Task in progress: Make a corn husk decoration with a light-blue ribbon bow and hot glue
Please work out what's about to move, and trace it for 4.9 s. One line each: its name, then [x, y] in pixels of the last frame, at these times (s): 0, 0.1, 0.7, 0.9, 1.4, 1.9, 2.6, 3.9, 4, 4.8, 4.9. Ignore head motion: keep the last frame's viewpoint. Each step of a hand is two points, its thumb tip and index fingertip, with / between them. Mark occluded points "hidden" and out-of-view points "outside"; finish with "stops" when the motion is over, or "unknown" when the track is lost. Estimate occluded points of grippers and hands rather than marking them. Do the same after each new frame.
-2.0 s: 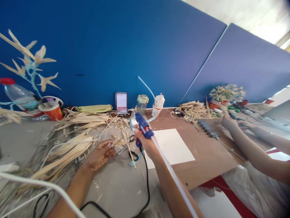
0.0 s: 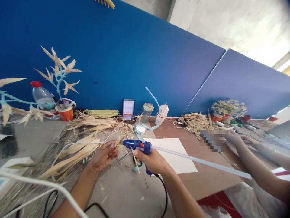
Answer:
blue hot glue gun: [139, 147] [139, 146] [141, 144] [151, 132] [138, 133] [136, 134] [142, 130] stops
small corn husk flower: [119, 141] [119, 141] [120, 141] [120, 142] [123, 146] [125, 148] [126, 143] [124, 145] stops
left hand: [116, 144]/[113, 150] [116, 144]/[112, 150] [116, 144]/[112, 149] [116, 144]/[112, 149] [118, 146]/[118, 149] [119, 149]/[123, 145] [119, 145]/[121, 141] [119, 146]/[120, 146] [119, 146]/[120, 146] [120, 149]/[123, 148] [120, 149]/[122, 148]
right hand: [133, 151]/[136, 160] [133, 151]/[136, 159] [135, 149]/[138, 155] [143, 136]/[138, 136] [128, 142]/[129, 140] [129, 142]/[130, 141] [132, 138]/[136, 128] [129, 144]/[130, 137] [131, 143]/[131, 134] [131, 142]/[132, 138] [131, 141]/[132, 138]

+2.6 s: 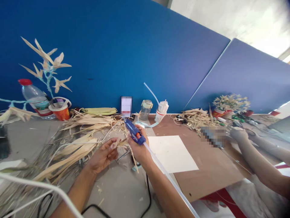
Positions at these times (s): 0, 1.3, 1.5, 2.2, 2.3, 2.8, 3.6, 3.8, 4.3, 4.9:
blue hot glue gun: [135, 132] [129, 135] [130, 135] [132, 134] [131, 134] [132, 134] [144, 143] [147, 146] [141, 157] [141, 157]
small corn husk flower: [123, 143] [121, 145] [121, 145] [122, 146] [121, 146] [121, 145] [110, 135] [113, 136] [115, 140] [118, 142]
left hand: [115, 145]/[119, 141] [116, 146]/[117, 146] [116, 146]/[118, 145] [117, 150]/[120, 148] [117, 149]/[119, 148] [116, 147]/[115, 148] [110, 140]/[109, 144] [112, 141]/[110, 144] [113, 145]/[111, 143] [114, 144]/[115, 141]
right hand: [130, 137]/[133, 127] [126, 144]/[127, 137] [128, 143]/[128, 133] [128, 142]/[129, 138] [128, 141]/[129, 137] [127, 142]/[128, 136] [146, 146]/[147, 132] [152, 152]/[150, 136] [140, 138]/[137, 138] [121, 136]/[122, 137]

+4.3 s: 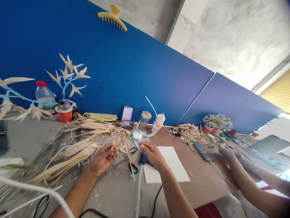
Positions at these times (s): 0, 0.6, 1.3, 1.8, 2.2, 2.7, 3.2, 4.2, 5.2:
small corn husk flower: [118, 145] [121, 147] [119, 150] [118, 146] [117, 145] [117, 145] [117, 144] [121, 147] [121, 153]
thin corn husk strip: [130, 162] [130, 162] [130, 162] [130, 162] [130, 162] [128, 155] [124, 145] [126, 138] [138, 149]
left hand: [116, 150]/[113, 147] [117, 149]/[117, 146] [117, 149]/[119, 146] [116, 150]/[112, 150] [115, 148]/[111, 149] [114, 147]/[111, 149] [114, 146]/[110, 148] [117, 147]/[116, 148] [117, 150]/[115, 149]
right hand: [141, 145]/[137, 145] [125, 141]/[125, 143] [123, 145]/[124, 144] [128, 141]/[128, 139] [135, 152]/[134, 153] [134, 163]/[133, 153] [134, 158]/[133, 147] [125, 145]/[123, 149] [130, 145]/[134, 155]

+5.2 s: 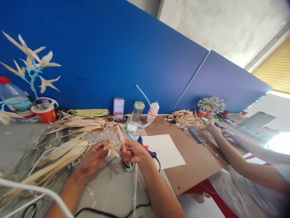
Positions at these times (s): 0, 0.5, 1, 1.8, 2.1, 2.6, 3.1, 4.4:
small corn husk flower: [112, 148] [112, 143] [114, 146] [113, 146] [112, 146] [112, 145] [111, 145] [96, 133]
thin corn husk strip: [124, 145] [121, 143] [119, 143] [127, 141] [126, 140] [124, 144] [121, 146] [118, 143]
left hand: [107, 146]/[106, 145] [108, 145]/[106, 143] [109, 146]/[108, 147] [109, 148]/[109, 143] [110, 147]/[110, 143] [109, 145]/[108, 144] [108, 143]/[108, 141] [96, 137]/[96, 138]
right hand: [122, 139]/[127, 149] [123, 131]/[117, 148] [116, 137]/[120, 149] [117, 140]/[118, 144] [117, 143]/[118, 147] [123, 136]/[117, 140] [122, 137]/[115, 144] [118, 141]/[119, 137]

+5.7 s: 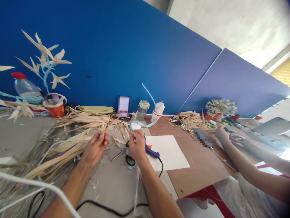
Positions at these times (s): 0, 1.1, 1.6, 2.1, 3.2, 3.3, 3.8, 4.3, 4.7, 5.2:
blue hot glue gun: [149, 151] [149, 151] [149, 151] [142, 148] [143, 139] [137, 136] [161, 143] [156, 149] stops
small corn husk flower: [103, 130] [103, 130] [104, 130] [104, 130] [123, 144] [124, 148] [104, 130] [109, 131] [114, 142] [113, 138]
light-blue ribbon: [132, 128] [132, 128] [132, 128] [132, 128] [127, 156] [125, 147] [114, 142] [116, 141] [109, 157] [116, 143]
left hand: [106, 135]/[104, 135] [106, 134]/[107, 134] [107, 135]/[107, 135] [107, 135]/[107, 136] [121, 149]/[121, 147] [123, 153]/[124, 152] [105, 135]/[106, 136] [109, 138]/[111, 137] [113, 146]/[112, 150] [112, 142]/[114, 143]
right hand: [131, 136]/[127, 133] [137, 128]/[136, 127] [134, 167]/[133, 166] [146, 151]/[145, 146] [148, 149]/[147, 145] [142, 146]/[141, 143] [165, 150]/[166, 148] [166, 154]/[165, 150] [123, 136]/[117, 140] [120, 140]/[119, 137]

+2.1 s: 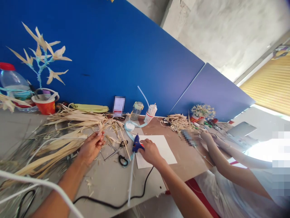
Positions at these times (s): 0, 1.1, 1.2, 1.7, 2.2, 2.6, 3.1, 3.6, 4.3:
blue hot glue gun: [137, 145] [139, 136] [134, 134] [153, 142] [149, 148] stops
small corn husk flower: [101, 128] [119, 141] [120, 145] [102, 128] [106, 129] [111, 139] [110, 136] [114, 140] [110, 131]
light-blue ribbon: [130, 136] [127, 149] [125, 141] [115, 138] [115, 137] [111, 150] [117, 137] [122, 138] [123, 135]
left hand: [104, 133]/[103, 134] [118, 146]/[117, 145] [120, 149]/[121, 149] [103, 133]/[103, 134] [106, 136]/[108, 135] [110, 143]/[109, 147] [109, 139]/[110, 141] [112, 142]/[114, 144] [109, 137]/[110, 137]
right hand: [140, 149]/[139, 144] [143, 146]/[141, 143] [137, 144]/[136, 141] [157, 148]/[158, 147] [157, 152]/[157, 149] [119, 134]/[114, 138] [117, 137]/[115, 136] [117, 135]/[114, 139] unknown

